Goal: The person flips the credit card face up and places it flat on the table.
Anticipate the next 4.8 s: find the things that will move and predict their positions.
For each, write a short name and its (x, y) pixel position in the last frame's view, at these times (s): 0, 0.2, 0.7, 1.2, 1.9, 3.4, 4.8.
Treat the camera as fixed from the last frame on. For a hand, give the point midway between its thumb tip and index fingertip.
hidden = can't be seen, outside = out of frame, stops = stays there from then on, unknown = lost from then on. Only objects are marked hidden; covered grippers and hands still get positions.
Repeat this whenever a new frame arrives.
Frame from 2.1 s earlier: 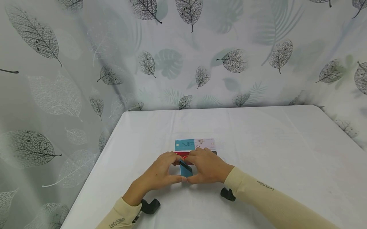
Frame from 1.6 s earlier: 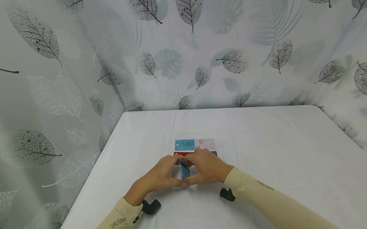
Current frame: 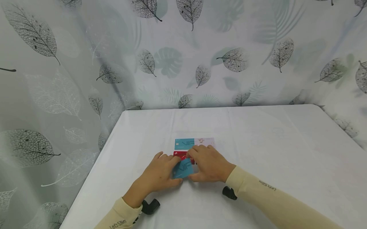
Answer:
blue VIP card: (183, 169) (184, 169) (184, 171) (184, 172) (185, 173) (197, 170) hidden
left hand: (183, 172) (183, 172) (184, 173) (183, 174) (182, 174) (207, 170) (212, 173)
right hand: (190, 168) (193, 169) (193, 170) (193, 172) (194, 172) (215, 171) (222, 173)

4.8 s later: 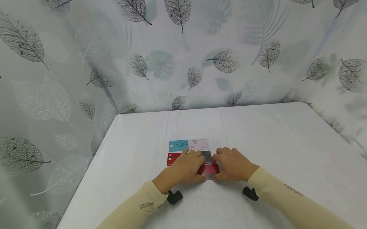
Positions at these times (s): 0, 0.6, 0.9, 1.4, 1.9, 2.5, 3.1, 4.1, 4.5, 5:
red VIP card: (209, 172) (208, 172) (208, 172) (208, 172) (207, 172) (205, 171) (204, 168) stops
right hand: (216, 172) (215, 173) (214, 174) (215, 174) (213, 173) (210, 173) (208, 172) stops

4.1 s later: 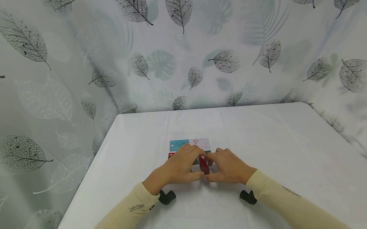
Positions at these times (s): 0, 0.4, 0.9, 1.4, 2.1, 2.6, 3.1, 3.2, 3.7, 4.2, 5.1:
red VIP card: (204, 166) (205, 167) (205, 167) (205, 166) (205, 167) (207, 170) (207, 172) stops
left hand: (206, 165) (208, 165) (204, 166) (207, 168) (205, 170) (205, 171) (204, 173) (205, 174) (204, 175) (204, 175) (202, 167)
right hand: (207, 171) (206, 171) (207, 171) (205, 170) (208, 167) (211, 171) (212, 173) (212, 174) (212, 174) (213, 174) (210, 164)

